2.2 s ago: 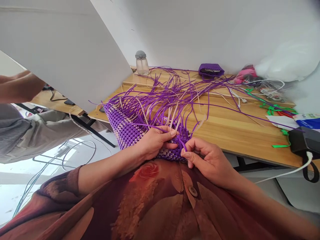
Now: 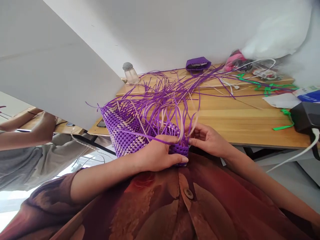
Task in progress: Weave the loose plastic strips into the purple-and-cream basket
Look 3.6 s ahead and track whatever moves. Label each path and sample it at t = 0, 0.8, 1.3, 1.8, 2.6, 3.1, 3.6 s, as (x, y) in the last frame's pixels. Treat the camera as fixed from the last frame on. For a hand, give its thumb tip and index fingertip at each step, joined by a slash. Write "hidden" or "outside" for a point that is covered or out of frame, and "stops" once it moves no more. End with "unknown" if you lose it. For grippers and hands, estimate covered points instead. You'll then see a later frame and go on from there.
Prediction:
purple-and-cream woven basket: (140, 135) (139, 137) (140, 136) (141, 135) (146, 138) (143, 140) (145, 139)
left hand: (190, 158)/(187, 154) (180, 155)/(180, 153) (165, 154)/(166, 141) (175, 149)/(169, 141) (167, 156)/(169, 144) (178, 154)/(158, 152) (184, 153)/(171, 155)

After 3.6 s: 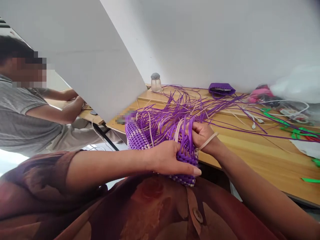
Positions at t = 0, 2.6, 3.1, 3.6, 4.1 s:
purple-and-cream woven basket: (161, 145) (154, 144) (155, 145) (156, 145) (152, 144)
left hand: (201, 172)/(184, 170) (180, 161)/(186, 162) unknown
right hand: (181, 129)/(183, 135) (177, 130)/(185, 136) (189, 155)/(185, 144) (186, 151)/(182, 155) (180, 147)/(180, 149)

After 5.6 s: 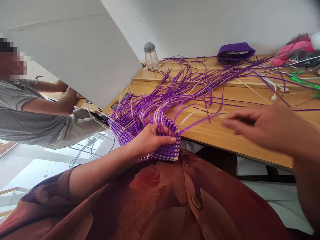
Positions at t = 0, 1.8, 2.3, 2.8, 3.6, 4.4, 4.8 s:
purple-and-cream woven basket: (144, 135) (141, 137) (140, 137) (138, 137) (136, 139) (134, 137) (135, 136)
long purple plastic strip: (205, 119) hidden (236, 132) (186, 101) (181, 143) (173, 134) (172, 134)

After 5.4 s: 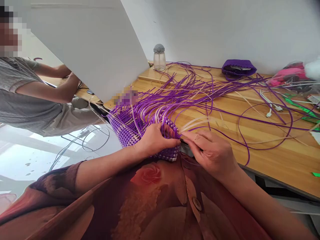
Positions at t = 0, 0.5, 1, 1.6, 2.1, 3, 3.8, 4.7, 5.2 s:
long purple plastic strip: (179, 136) (181, 160) (180, 136) (177, 143) (179, 139) (177, 139) (178, 141) (181, 155) (176, 138)
right hand: (189, 143)/(184, 134) (176, 149)/(177, 157) (187, 141)/(182, 136) (175, 124)/(176, 125) (189, 143)/(183, 144) (177, 137)/(178, 140) (178, 141)/(181, 146) (196, 162)/(192, 167) (179, 131)/(179, 134)

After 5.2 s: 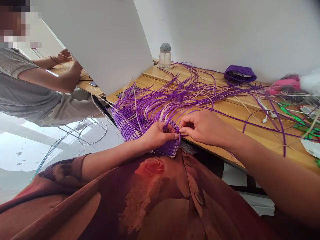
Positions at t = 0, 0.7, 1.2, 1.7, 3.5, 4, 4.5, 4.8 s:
long purple plastic strip: (179, 135) (181, 139) (184, 139) (181, 140) (179, 134) (188, 120) (199, 104) (182, 114)
left hand: (182, 136)/(174, 136) (183, 137)/(175, 136) (183, 138)/(175, 136) (182, 138)/(175, 135) (180, 138)/(175, 136) (183, 139)/(176, 136) (190, 133)/(179, 129) (188, 135)/(181, 132)
right hand: (183, 129)/(182, 132) (183, 137)/(184, 139) (187, 142)/(187, 149) (186, 143)/(182, 146) (180, 135)/(179, 135) unknown

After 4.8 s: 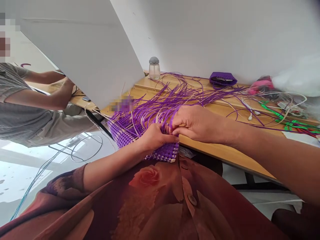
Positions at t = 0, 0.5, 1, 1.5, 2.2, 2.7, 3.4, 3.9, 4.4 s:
long purple plastic strip: (173, 120) (178, 126) (179, 123) (176, 141) (178, 147) (178, 147) (177, 148) (179, 153) (194, 110)
left hand: (181, 140)/(174, 137) (178, 139)/(177, 135) (178, 139)/(174, 133) (176, 138)/(168, 136) (175, 138)/(167, 137) (175, 137)/(169, 138) (176, 138)/(170, 140) (176, 140)/(170, 141) (180, 147)/(176, 148)
right hand: (175, 131)/(173, 137) (166, 130)/(170, 136) (165, 127)/(165, 132) (173, 149)/(178, 149) (181, 153)/(181, 158) (179, 154)/(180, 161) (178, 151)/(179, 158) (180, 138)/(180, 144) (198, 90)/(203, 96)

